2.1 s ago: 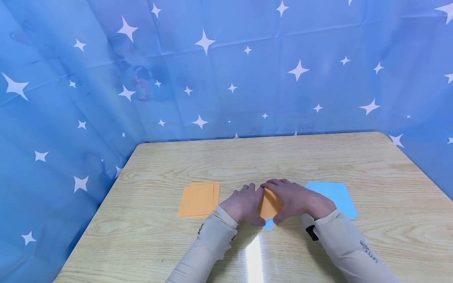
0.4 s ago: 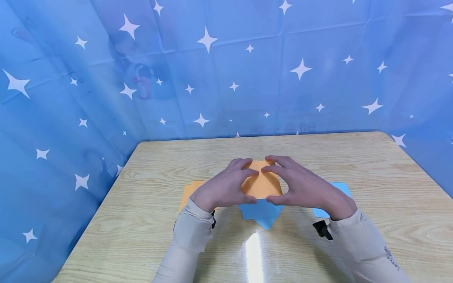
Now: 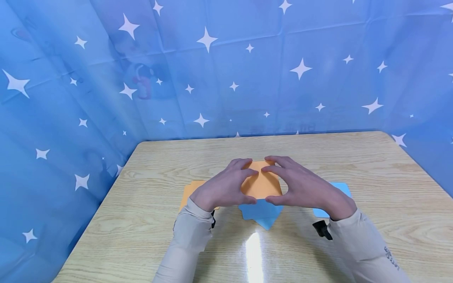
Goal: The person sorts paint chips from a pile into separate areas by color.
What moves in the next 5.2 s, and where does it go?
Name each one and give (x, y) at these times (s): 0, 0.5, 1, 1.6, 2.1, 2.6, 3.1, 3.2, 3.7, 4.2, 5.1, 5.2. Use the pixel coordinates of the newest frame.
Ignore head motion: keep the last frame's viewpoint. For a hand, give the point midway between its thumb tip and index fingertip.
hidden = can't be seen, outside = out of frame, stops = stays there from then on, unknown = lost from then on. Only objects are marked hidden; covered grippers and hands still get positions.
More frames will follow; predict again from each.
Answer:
orange paint chip: (262, 180) (240, 178) (189, 176) (177, 183) (182, 195) stops
blue paint chip: (258, 207) (258, 207) (258, 207) (258, 207) (258, 207) (258, 207) (258, 207) (258, 207) (258, 207) (259, 200) (258, 184) (258, 182)
left hand: (262, 189) (242, 187) (203, 184) (190, 192) (195, 203) (199, 205) (223, 192) (229, 191) (254, 189) (261, 204) (259, 190) (258, 189)
right hand: (270, 186) (248, 184) (210, 182) (198, 191) (201, 204) (203, 203) (228, 187) (239, 184) (268, 186) (267, 201) (268, 190) (268, 188)

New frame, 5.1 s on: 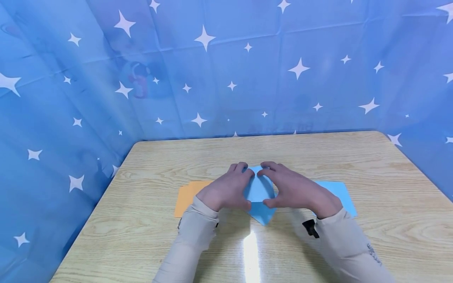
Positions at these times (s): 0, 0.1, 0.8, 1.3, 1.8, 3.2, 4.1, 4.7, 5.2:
blue paint chip: (258, 185) (258, 182) (258, 183) (256, 182) (273, 174) (346, 197) (323, 198) stops
left hand: (258, 190) (257, 189) (257, 188) (256, 188) (275, 182) (343, 207) (318, 198) (253, 174) (253, 193)
right hand: (266, 190) (267, 189) (267, 188) (266, 188) (284, 183) (347, 209) (319, 191) (278, 177) (268, 196)

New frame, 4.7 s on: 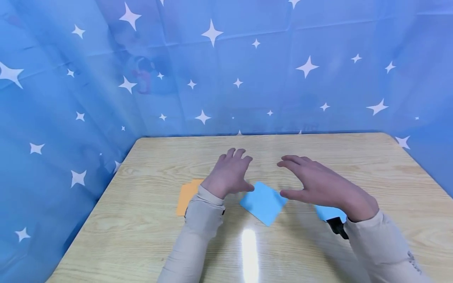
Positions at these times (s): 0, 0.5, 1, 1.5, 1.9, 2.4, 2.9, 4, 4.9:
blue paint chip: (264, 203) (264, 203) (261, 203) (265, 204) (263, 199) (263, 202) (261, 188) (263, 185) (331, 180)
left hand: (258, 174) (258, 193) (262, 197) (267, 201) (262, 201) (262, 204) (259, 192) (261, 188) (321, 187)
right hand: (285, 178) (274, 197) (269, 207) (272, 203) (269, 203) (269, 205) (268, 193) (268, 189) (332, 189)

